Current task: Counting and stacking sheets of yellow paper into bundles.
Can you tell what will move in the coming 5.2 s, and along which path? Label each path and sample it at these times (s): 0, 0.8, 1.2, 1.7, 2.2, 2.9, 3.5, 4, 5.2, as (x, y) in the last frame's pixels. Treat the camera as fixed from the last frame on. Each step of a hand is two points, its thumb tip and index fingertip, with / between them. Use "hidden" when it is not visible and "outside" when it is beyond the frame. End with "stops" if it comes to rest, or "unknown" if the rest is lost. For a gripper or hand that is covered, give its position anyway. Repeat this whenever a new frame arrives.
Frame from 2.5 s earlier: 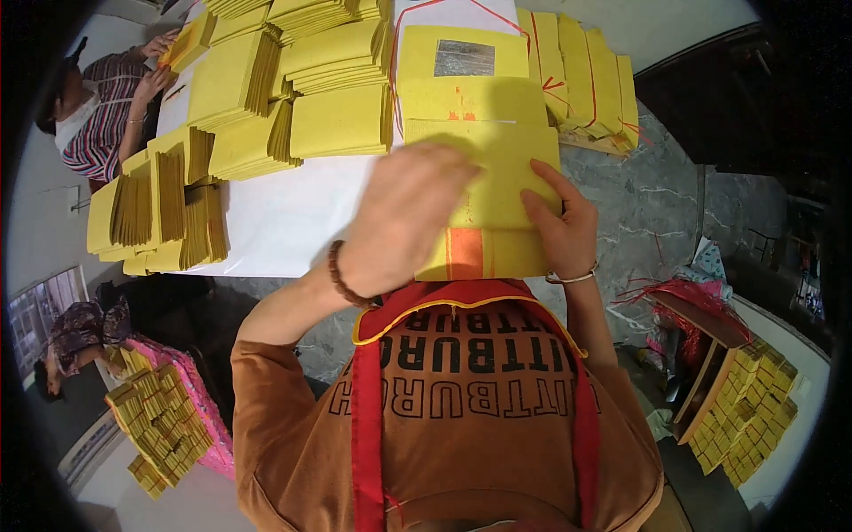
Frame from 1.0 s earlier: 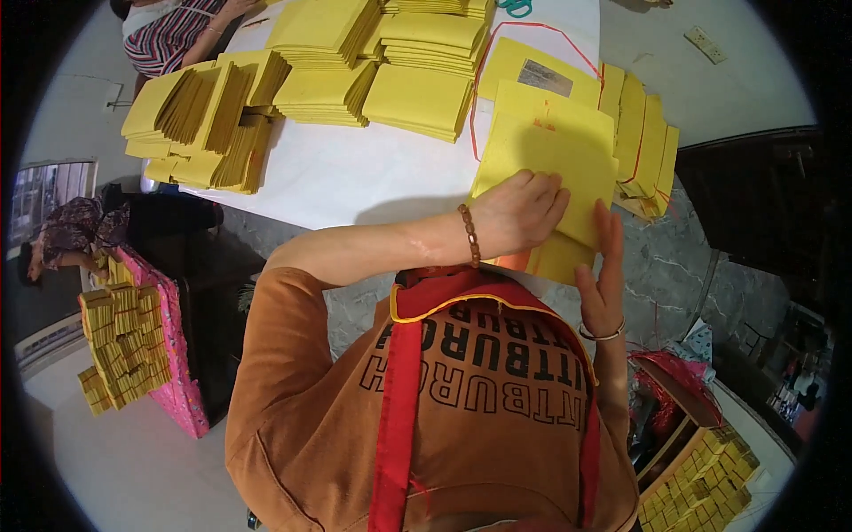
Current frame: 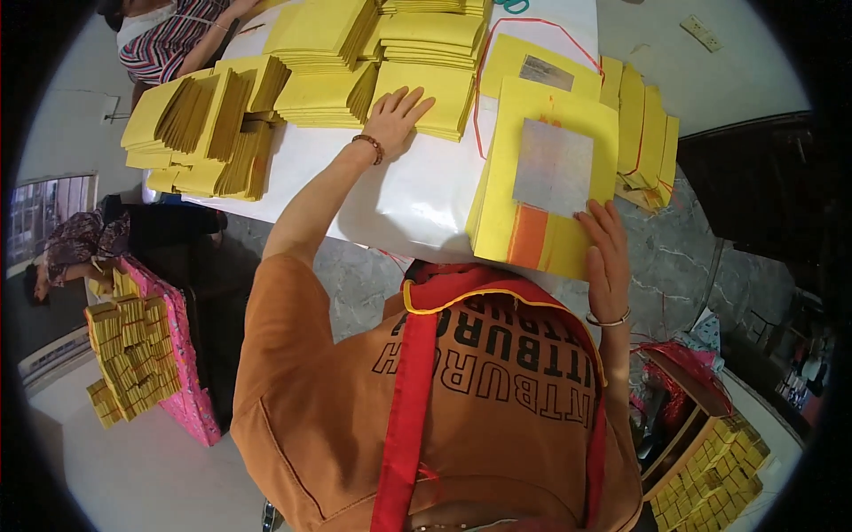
yellow paper bundle: (550, 178) (553, 181) (553, 180) (553, 178) (557, 173) (561, 195) (553, 186) (557, 190) (564, 184)
left hand: (410, 128)/(432, 98) (506, 259)/(524, 231) (510, 230)/(510, 225) (505, 224)/(508, 225) (497, 228)/(534, 196) (501, 189)/(499, 179) (501, 182)/(495, 173) (532, 267)/(577, 217) (546, 205)/(579, 177)
right hand: (592, 249)/(583, 217) (607, 231)/(583, 219) (621, 227)/(583, 218) (629, 230)/(584, 217) (587, 234)/(589, 219) (591, 240)/(592, 226) (588, 224)/(589, 208) (587, 222)/(590, 207) (585, 258)/(631, 222)

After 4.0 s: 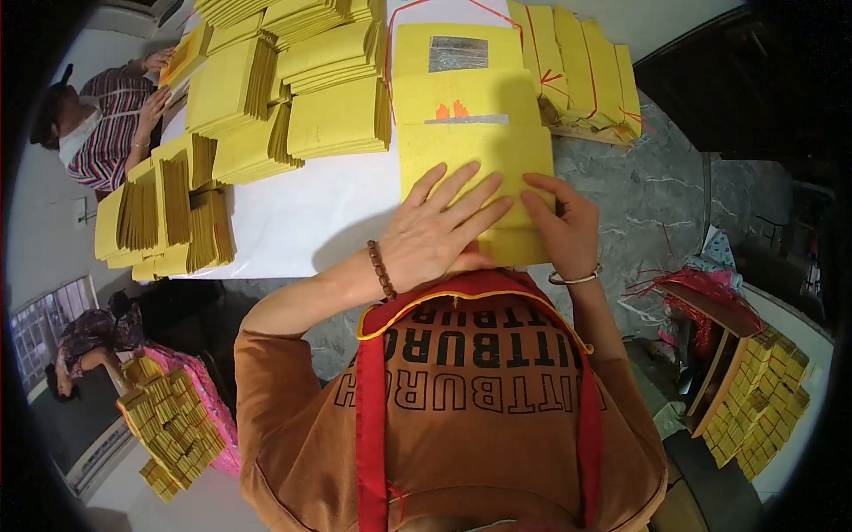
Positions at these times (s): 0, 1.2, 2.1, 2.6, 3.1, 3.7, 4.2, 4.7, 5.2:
yellow paper bundle: (477, 177) (481, 167) (344, 116) (327, 112) stops
yellow paper bundle: hidden hidden (471, 169) (471, 169) (471, 171) (470, 169) (471, 166) (481, 165) (492, 185)
left hand: (479, 261)/(507, 199) (472, 195)/(496, 155) (343, 146)/(354, 109) (439, 234)/(451, 199) (448, 240)/(450, 233) (445, 236)/(448, 234) (447, 235)/(448, 233) (433, 242)/(443, 185) (425, 216)/(429, 197)
right hand: (527, 196)/(528, 178) (535, 235)/(574, 183) (528, 247)/(525, 210) (530, 222)/(521, 202) (563, 206)/(521, 201) (567, 216)/(522, 195) (527, 225)/(525, 196) (548, 214)/(540, 207) (541, 231)/(540, 206)

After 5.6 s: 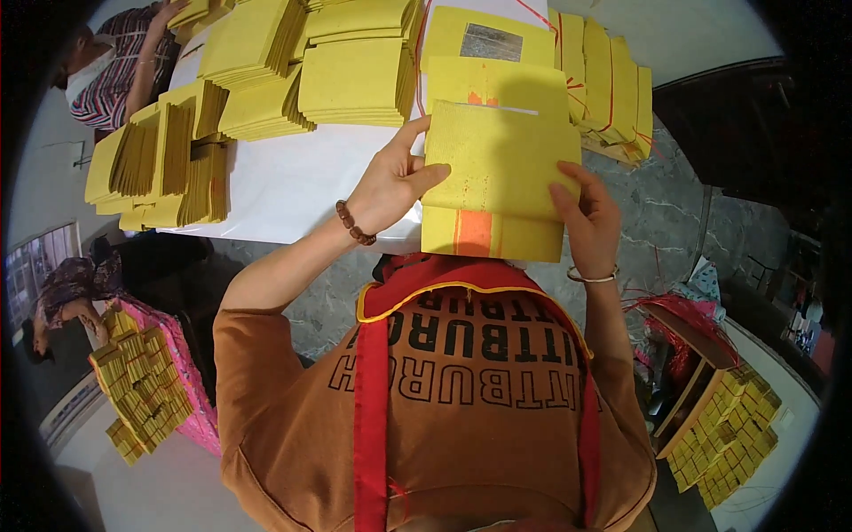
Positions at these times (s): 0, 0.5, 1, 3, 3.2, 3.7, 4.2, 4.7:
yellow paper bundle: (502, 162) (500, 162) (500, 163) (357, 80) (350, 78) stops
left hand: (445, 170)/(440, 130) (442, 153)/(433, 96) unknown
right hand: (555, 191)/(561, 163) (555, 184)/(561, 160) (551, 198)/(566, 172) (582, 206)/(571, 187) (572, 209)/(567, 190) (553, 212)/(556, 195) (544, 221)/(545, 196) (543, 210)/(547, 190)

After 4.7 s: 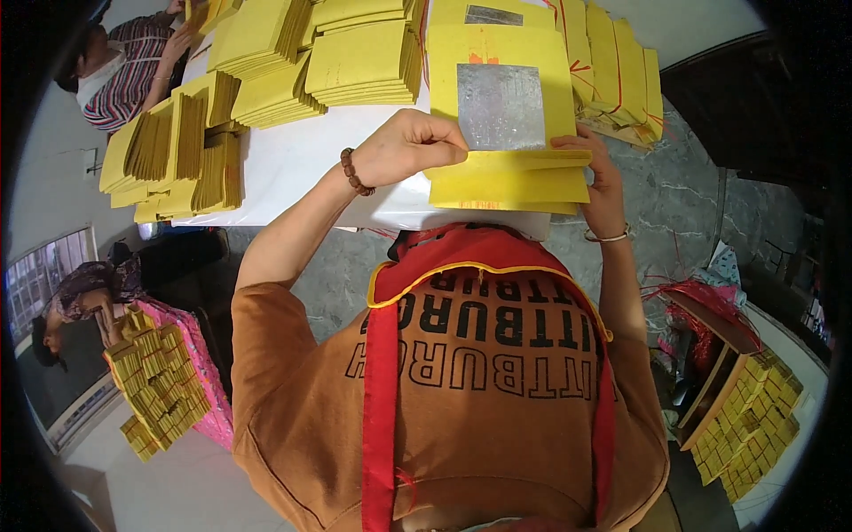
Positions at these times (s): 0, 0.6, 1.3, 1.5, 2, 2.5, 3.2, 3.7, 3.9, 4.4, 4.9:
yellow paper bundle: (503, 116) (504, 118) (505, 115) (505, 115) (505, 115) (506, 113) (523, 149) (506, 128) stops
left hand: (460, 154)/(462, 162) (478, 209)/(511, 177) (460, 215)/(487, 170) (464, 216)/(488, 174) (460, 192)/(473, 171) (466, 175)/(484, 145) (450, 170)/(444, 163) (457, 142)/(454, 112) (458, 136)/(443, 99) (517, 156)/(537, 116) (518, 170)/(529, 122)
right hand: (555, 171)/(557, 149) (557, 154)/(557, 140) (545, 127)/(542, 110) (546, 125)/(542, 106) (545, 124)/(546, 99) (554, 133)/(546, 114) (556, 200)/(557, 177) (558, 155)/(563, 127) (558, 150)/(561, 124) (559, 151)/(562, 125) (527, 208)/(530, 161)

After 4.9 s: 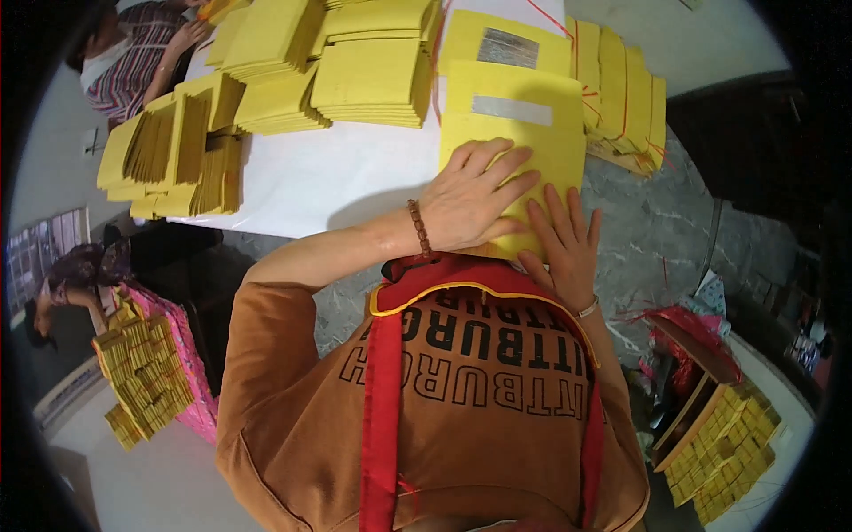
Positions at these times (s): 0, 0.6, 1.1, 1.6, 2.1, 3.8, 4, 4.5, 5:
yellow paper bundle: (511, 170) (380, 57) (372, 69) (372, 73) (373, 73) (373, 73) (373, 77) stops
left hand: (518, 212)/(535, 168) (354, 81)/(383, 45) (355, 100)/(386, 72) (390, 112)/(388, 70) (389, 107)/(389, 70) (390, 115)/(400, 107) (382, 111)/(411, 107) (443, 197)/(466, 161) (472, 232)/(476, 219)
right hand: (523, 249)/(530, 204) (630, 216)/(612, 187) (602, 211)/(587, 193) (586, 209)/(581, 191) (583, 207)/(580, 190) (577, 206)/(577, 188) (577, 207)/(576, 189) (564, 218)/(567, 202) (569, 226)/(552, 215)

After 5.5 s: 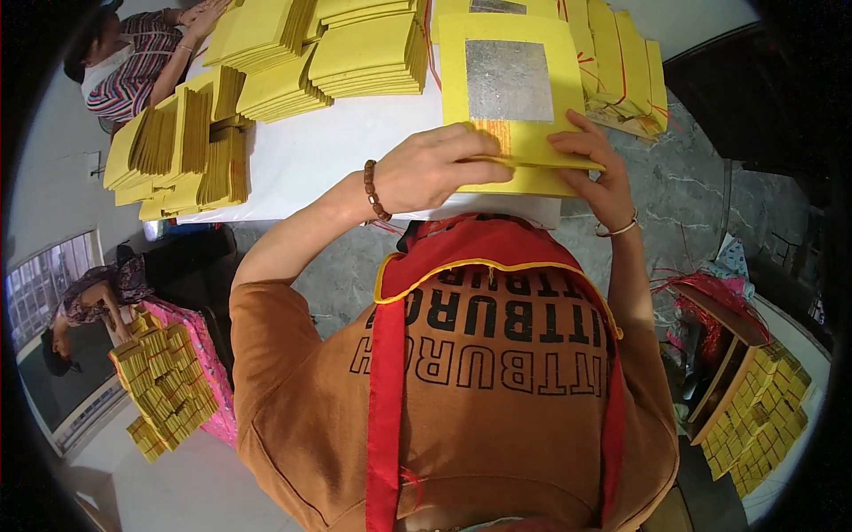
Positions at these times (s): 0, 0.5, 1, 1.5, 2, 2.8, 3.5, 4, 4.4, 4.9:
left hand: (481, 175)/(500, 166) (476, 198)/(498, 171) (477, 167)/(481, 161) (480, 163)/(491, 158) (477, 195)/(506, 162) (443, 143)/(479, 127) (462, 106)/(461, 104) (465, 98)/(463, 95) (533, 165)/(545, 105) (516, 188)/(534, 121)
right hand: (560, 174)/(557, 150) (561, 170)/(557, 145) (566, 177)/(561, 146) (562, 161)/(561, 132) (565, 150)/(564, 119) (571, 155)/(574, 138) (574, 136)/(579, 104) (566, 131)/(567, 104) (565, 131)/(568, 105) (520, 198)/(529, 142)

